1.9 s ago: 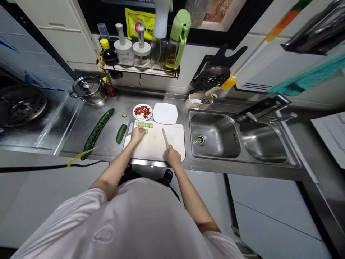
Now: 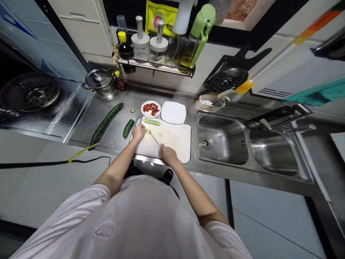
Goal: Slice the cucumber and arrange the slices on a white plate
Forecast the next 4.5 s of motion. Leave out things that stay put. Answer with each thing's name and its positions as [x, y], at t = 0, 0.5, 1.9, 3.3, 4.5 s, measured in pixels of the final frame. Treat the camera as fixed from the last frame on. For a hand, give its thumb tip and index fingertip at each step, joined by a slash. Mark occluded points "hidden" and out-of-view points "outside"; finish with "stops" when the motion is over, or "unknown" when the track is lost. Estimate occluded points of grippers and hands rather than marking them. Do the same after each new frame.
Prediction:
kitchen knife: [156, 142] [156, 140] [155, 139] [154, 139] [170, 141]
right hand: [163, 151]/[162, 149] [164, 150]/[161, 147] [162, 148]/[159, 146] [162, 149]/[159, 147] [172, 150]/[173, 146]

